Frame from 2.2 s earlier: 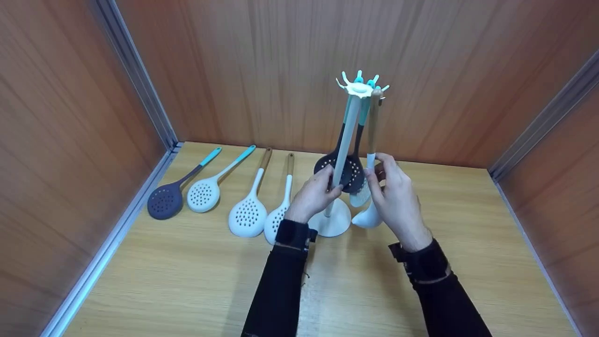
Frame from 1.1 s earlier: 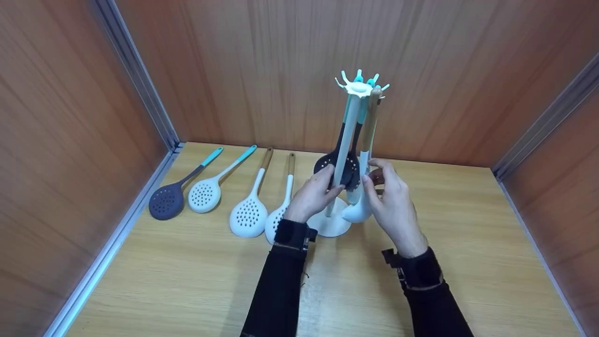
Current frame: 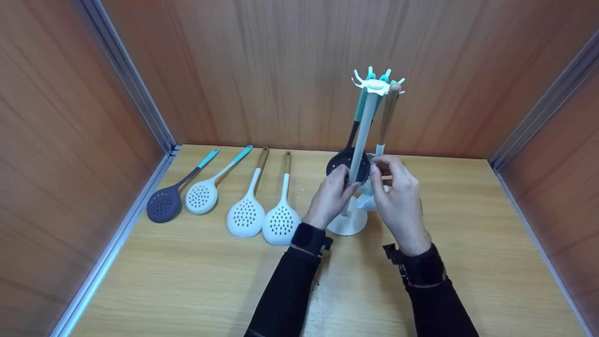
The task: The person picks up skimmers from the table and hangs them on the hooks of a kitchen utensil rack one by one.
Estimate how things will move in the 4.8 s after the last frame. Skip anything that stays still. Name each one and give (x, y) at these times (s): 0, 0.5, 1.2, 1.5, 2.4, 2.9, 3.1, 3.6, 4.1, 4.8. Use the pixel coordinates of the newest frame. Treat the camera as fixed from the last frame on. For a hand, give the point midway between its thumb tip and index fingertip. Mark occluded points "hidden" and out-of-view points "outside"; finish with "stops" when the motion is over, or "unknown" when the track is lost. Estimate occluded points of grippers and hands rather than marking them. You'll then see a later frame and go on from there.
left hand: (351, 181) (352, 182) (347, 183) (336, 178) (301, 170) (289, 174) (287, 177) stops
right hand: (369, 165) (357, 167) (352, 165) stops

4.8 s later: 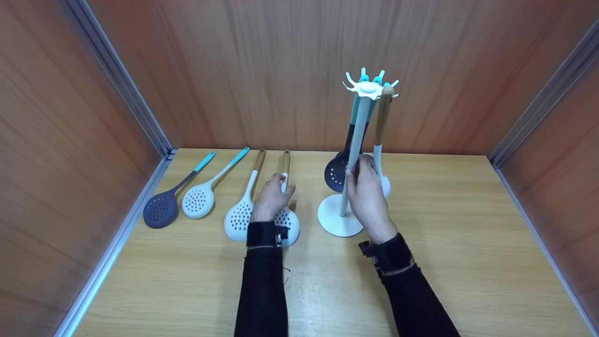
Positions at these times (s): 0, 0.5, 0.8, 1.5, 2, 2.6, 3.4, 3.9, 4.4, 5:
white skimmer with wooden handle: (283, 193) (284, 186) (285, 183) (286, 178) (288, 172) (289, 168) (292, 161) (293, 158) (296, 155) (300, 152)
left hand: (285, 181) (286, 176) (286, 172) (287, 168) (288, 164) (289, 160) (292, 154) (293, 149) (295, 147) (298, 143)

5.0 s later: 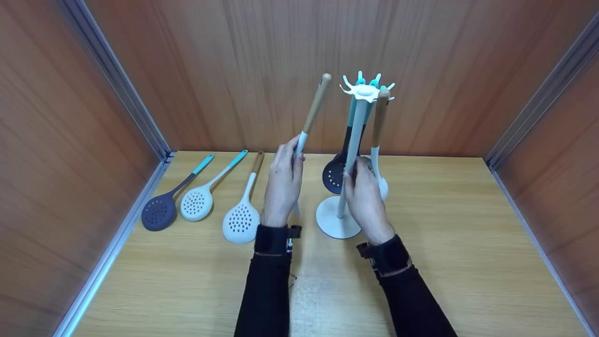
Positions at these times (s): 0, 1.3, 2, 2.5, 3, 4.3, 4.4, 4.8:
white skimmer with wooden handle: (299, 154) (308, 150) (309, 151) (315, 152) (317, 151) stops
left hand: (296, 145) (307, 142) (308, 142) (312, 146) (311, 150) (292, 160) (290, 161) (279, 166)

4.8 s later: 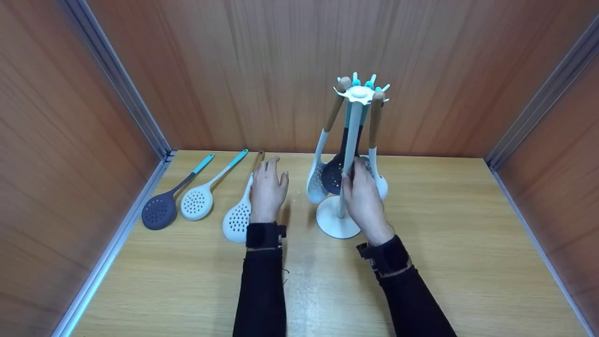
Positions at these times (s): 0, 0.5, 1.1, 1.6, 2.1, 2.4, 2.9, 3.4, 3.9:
white skimmer with wooden handle: (246, 194) (246, 194) (246, 194) (247, 194) (246, 193) (249, 193) (254, 194) (259, 194) (261, 194)
left hand: (277, 166) (268, 171) (262, 176) (258, 178) (257, 179) (258, 181) (262, 182) (267, 182) (268, 181)

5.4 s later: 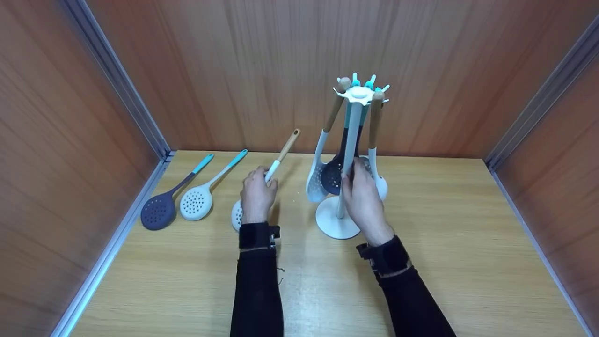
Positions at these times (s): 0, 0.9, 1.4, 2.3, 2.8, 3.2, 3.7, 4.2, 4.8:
white skimmer with wooden handle: (264, 182) (266, 174) (266, 168) (265, 157) (266, 153) (268, 151) (271, 152) (281, 155) (289, 159)
left hand: (268, 175) (266, 169) (265, 165) (265, 151) (266, 147) (267, 145) (271, 145) (280, 148) (289, 153)

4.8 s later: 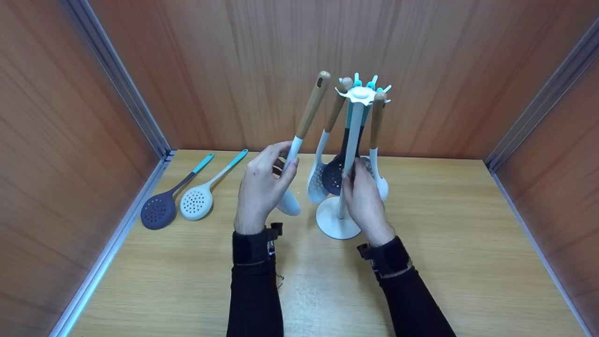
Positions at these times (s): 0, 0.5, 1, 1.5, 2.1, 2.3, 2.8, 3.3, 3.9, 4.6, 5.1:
white skimmer with wooden handle: (290, 159) (293, 162) (296, 163) (298, 165) (299, 165) (299, 166) (300, 166) (302, 167) (306, 167) stops
left hand: (291, 153) (295, 155) (297, 156) (299, 155) (300, 156) (301, 157) (302, 157) (305, 158) stops

